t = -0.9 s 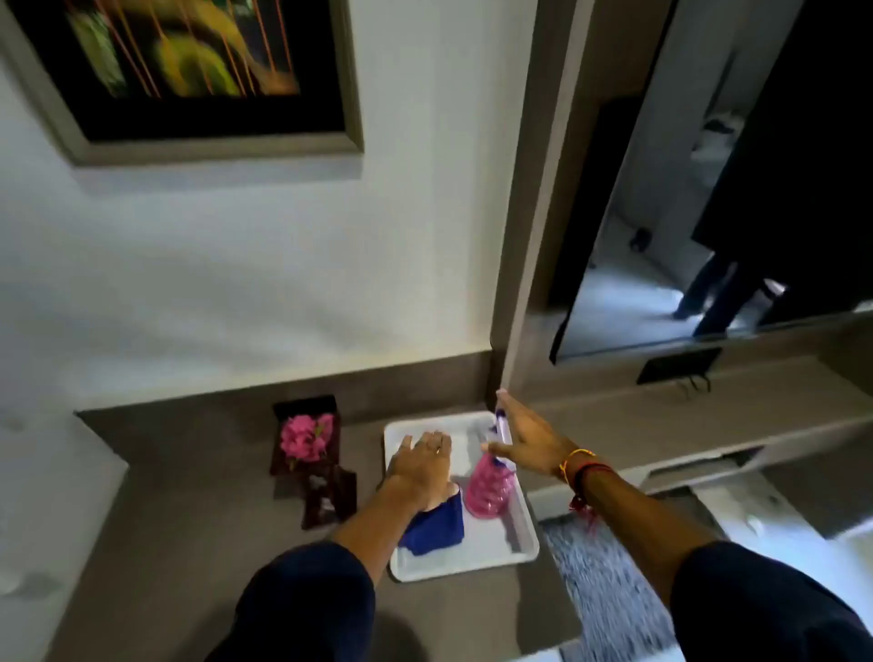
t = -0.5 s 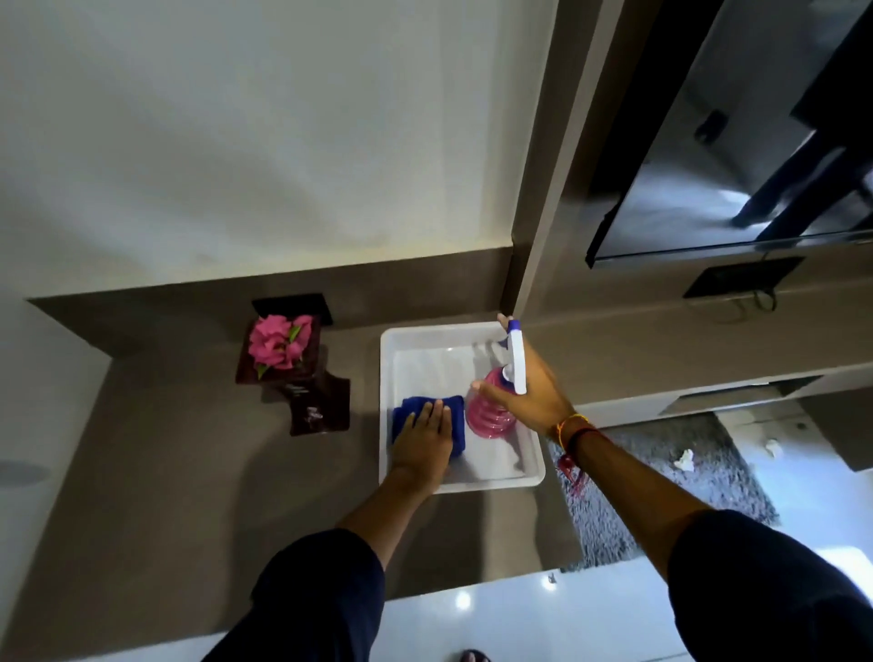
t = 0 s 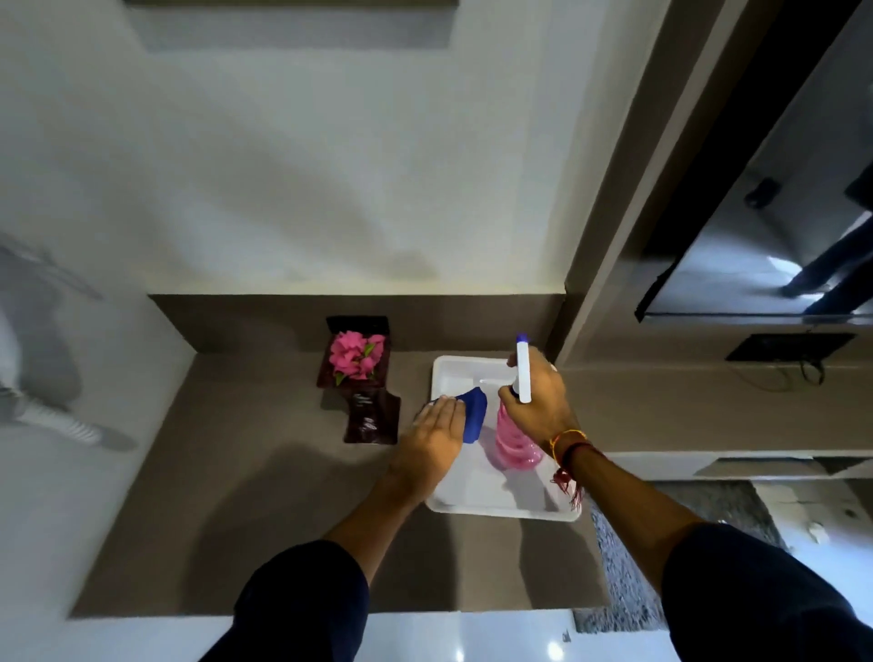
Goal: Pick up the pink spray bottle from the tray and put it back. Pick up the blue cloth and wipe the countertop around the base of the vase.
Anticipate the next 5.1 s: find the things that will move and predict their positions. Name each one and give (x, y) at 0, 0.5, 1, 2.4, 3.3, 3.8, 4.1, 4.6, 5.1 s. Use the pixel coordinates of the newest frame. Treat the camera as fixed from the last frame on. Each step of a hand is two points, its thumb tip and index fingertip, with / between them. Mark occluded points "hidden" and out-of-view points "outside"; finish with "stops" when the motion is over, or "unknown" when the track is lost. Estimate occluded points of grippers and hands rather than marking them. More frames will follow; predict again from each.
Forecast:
pink spray bottle: (518, 427) (376, 545) (428, 487) (526, 430) stops
blue cloth: (469, 414) (324, 461) (343, 464) (361, 449) (355, 413) (314, 455) (341, 441) (354, 465) (324, 426)
left hand: (445, 445)/(454, 410) (318, 490)/(321, 458) (330, 481)/(338, 447) (349, 470)/(351, 432) (387, 424)/(353, 408) (339, 455)/(316, 435) (355, 430)/(323, 418) (381, 478)/(382, 443) (349, 448)/(325, 412)
right hand: (504, 388)/(512, 363) (343, 478)/(342, 476) (413, 425)/(412, 412) (366, 381)/(390, 321) (369, 385)/(375, 331) stops

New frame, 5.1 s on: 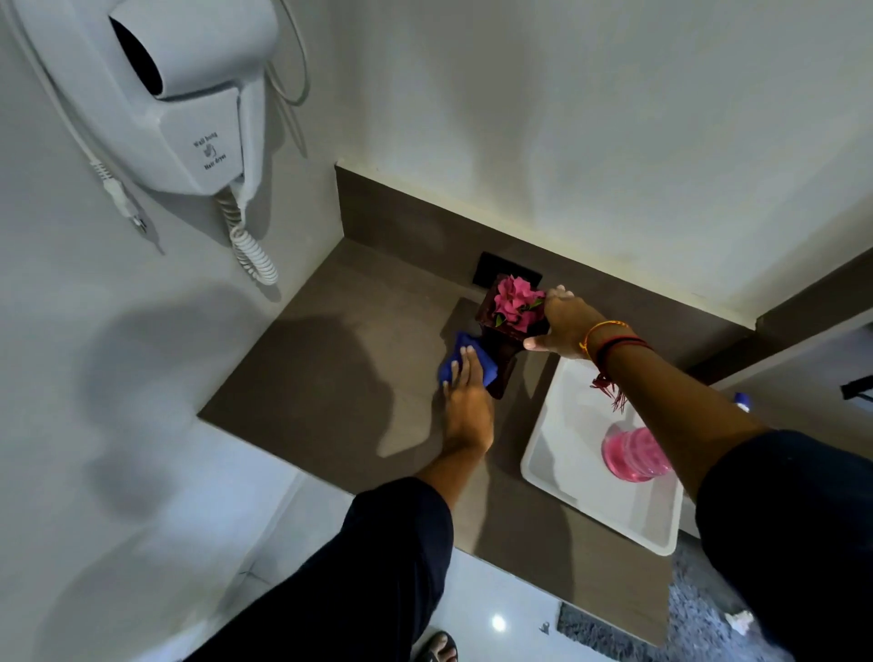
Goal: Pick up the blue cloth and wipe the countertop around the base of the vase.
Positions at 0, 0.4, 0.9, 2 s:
blue cloth: (469, 362) (468, 386) (482, 385) (585, 442)
left hand: (475, 391)/(467, 348) (466, 391)/(452, 378) (489, 422)/(502, 378) (571, 467)/(588, 441)
right hand: (526, 345)/(551, 300) (526, 345)/(551, 300) (524, 341)/(549, 296) (616, 480)/(602, 475)

